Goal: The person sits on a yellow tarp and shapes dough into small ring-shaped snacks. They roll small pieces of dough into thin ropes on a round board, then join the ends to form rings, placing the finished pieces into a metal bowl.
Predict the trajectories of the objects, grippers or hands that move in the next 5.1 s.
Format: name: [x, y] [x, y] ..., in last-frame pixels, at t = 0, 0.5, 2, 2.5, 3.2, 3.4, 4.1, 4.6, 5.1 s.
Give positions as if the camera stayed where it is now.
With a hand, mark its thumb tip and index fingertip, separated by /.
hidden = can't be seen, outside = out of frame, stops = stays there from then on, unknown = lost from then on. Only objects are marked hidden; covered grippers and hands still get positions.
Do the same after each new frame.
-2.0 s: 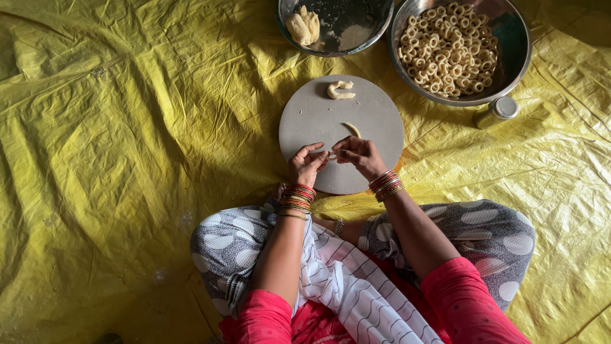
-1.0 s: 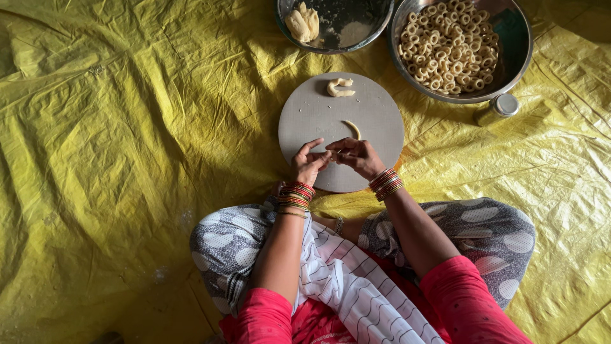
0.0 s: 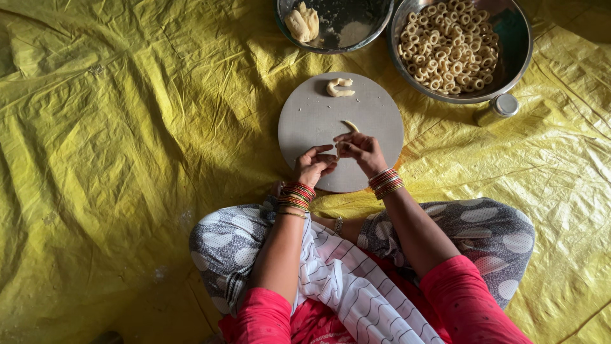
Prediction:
thin dough rope: [351, 126] [351, 126] [348, 140] [341, 150] [341, 150] [341, 150] [330, 161] [337, 158] [342, 152]
small dough piece: [337, 151] [327, 154] hidden [374, 100] [364, 95] stops
left hand: [330, 159]/[331, 148] [320, 147]/[319, 145] [325, 152]/[327, 151] [326, 151]/[328, 150] [306, 141]/[304, 134] [307, 141]/[305, 132] [216, 136]/[223, 144] [250, 132]/[250, 125] [261, 129]/[262, 125]
right hand: [341, 146]/[336, 141] [332, 157]/[326, 147] [349, 143]/[347, 139] [368, 123]/[373, 106] [354, 126]/[353, 113] [379, 111]/[391, 95] [336, 128]/[362, 96] [343, 128]/[367, 96] [343, 111]/[370, 81]

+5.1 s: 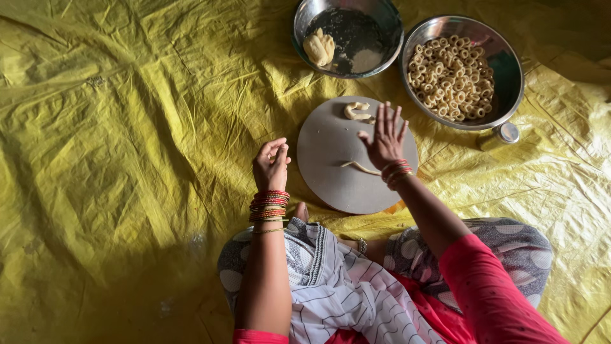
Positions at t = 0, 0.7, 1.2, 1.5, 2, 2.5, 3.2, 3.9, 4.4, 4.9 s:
thin dough rope: [363, 169] [370, 193] [365, 164] [359, 159] [380, 174] [371, 191] [344, 179] [354, 175] [361, 167] [360, 166]
left hand: [284, 145]/[283, 141] [284, 142]/[286, 140] [284, 144]/[286, 142] [286, 143]/[287, 143] [289, 145]/[290, 147] [290, 143]/[290, 145] [290, 146]/[291, 150] [292, 155]/[291, 158] [339, 156]/[340, 154] [339, 160]/[339, 156]
right hand: [358, 131]/[382, 105] [316, 193]/[334, 156] [363, 104]/[387, 85] [340, 124]/[367, 97] [331, 141]/[356, 113] [317, 192]/[339, 157] [334, 163]/[355, 131] [353, 158]/[372, 125] [405, 128]/[407, 122] [387, 161]/[384, 155]

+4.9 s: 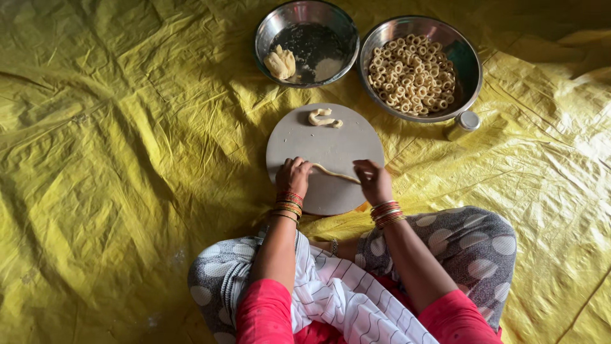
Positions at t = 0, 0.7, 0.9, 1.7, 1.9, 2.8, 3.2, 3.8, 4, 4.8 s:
thin dough rope: [334, 174] [333, 176] [335, 177] [340, 164] [338, 169] [344, 169] [344, 171] [357, 158] [360, 151] [360, 151]
left hand: [311, 171]/[310, 167] [311, 168]/[309, 168] [322, 174]/[317, 173] [325, 167]/[327, 166] [323, 163]/[325, 163] [327, 169]/[338, 158] [323, 172]/[338, 159] [320, 171]/[321, 149] [321, 168]/[319, 153] [321, 168]/[315, 152]
right hand: [355, 167]/[353, 162] [348, 173]/[348, 164] [341, 183]/[341, 168] [343, 171]/[341, 162] [338, 178]/[334, 173] [335, 175]/[330, 175] [335, 176]/[331, 176] [344, 166]/[341, 155] [347, 169]/[348, 147] [345, 170]/[341, 155]

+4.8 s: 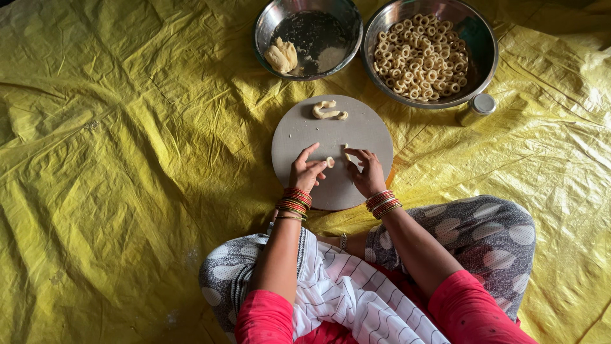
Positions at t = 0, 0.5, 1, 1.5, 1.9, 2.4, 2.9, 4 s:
small dough ring: [329, 162] [329, 164] [332, 168] [330, 169] [329, 170] [420, 139] [407, 139] [435, 106]
left hand: [326, 163]/[319, 146] [326, 161]/[323, 149] [326, 162]/[326, 150] [328, 162]/[325, 151] [322, 155]/[321, 152] [322, 166]/[317, 160] [320, 165]/[316, 160] [320, 172]/[317, 168]
right hand: [350, 163]/[346, 149] [349, 163]/[345, 150] [340, 166]/[334, 162] [338, 167]/[333, 164] [338, 169]/[334, 166] [386, 138]/[389, 127] [415, 126]/[417, 124] [465, 108]/[437, 102]

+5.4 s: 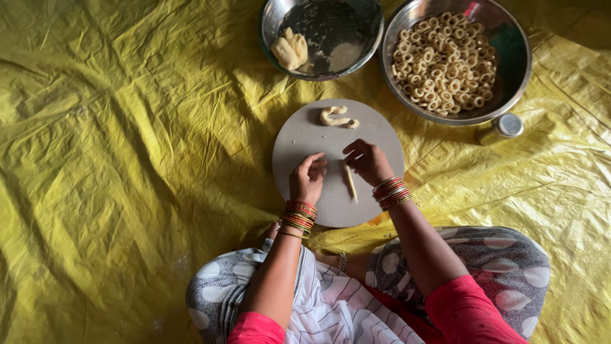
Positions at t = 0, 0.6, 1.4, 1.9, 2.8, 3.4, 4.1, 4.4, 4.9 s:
thin dough rope: [350, 181] [351, 174] [325, 155] [327, 155] [326, 153] [327, 156] stops
left hand: [322, 170]/[323, 155] [333, 175]/[332, 159] [326, 161]/[326, 155] [325, 159]/[324, 156] [319, 155]/[323, 152] [322, 158]/[322, 154] [320, 158]/[320, 152] [321, 158]/[321, 151] [329, 163]/[332, 169]
right hand: [347, 161]/[347, 154] [343, 158]/[344, 154] [334, 163]/[334, 159] [337, 157]/[332, 151] [334, 159]/[330, 153] [334, 158]/[330, 154] [338, 150]/[331, 149] [337, 156]/[334, 155] [336, 160]/[331, 154]

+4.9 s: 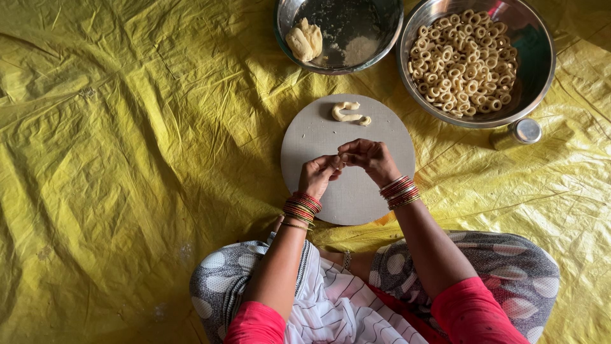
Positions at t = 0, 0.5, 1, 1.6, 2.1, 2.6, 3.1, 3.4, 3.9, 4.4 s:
thin dough rope: [340, 158] [338, 152] [337, 153] [346, 162] [343, 168] [342, 190] hidden hidden hidden hidden
left hand: [338, 159]/[341, 165] [333, 156]/[335, 156] [332, 158]/[327, 146] [284, 134]/[270, 119] [252, 186]/[242, 163] [266, 174]/[258, 158] [280, 168]/[269, 153] [280, 167]/[269, 154] [279, 166]/[273, 156] [283, 166]/[279, 160]
right hand: [346, 156]/[341, 150] [347, 153]/[342, 147] [342, 158]/[339, 148] [353, 164]/[346, 154] [350, 183]/[347, 162] [323, 150]/[353, 111] [319, 146]/[345, 112] [297, 204]/[313, 165] [310, 197]/[321, 161] [310, 197]/[320, 160]

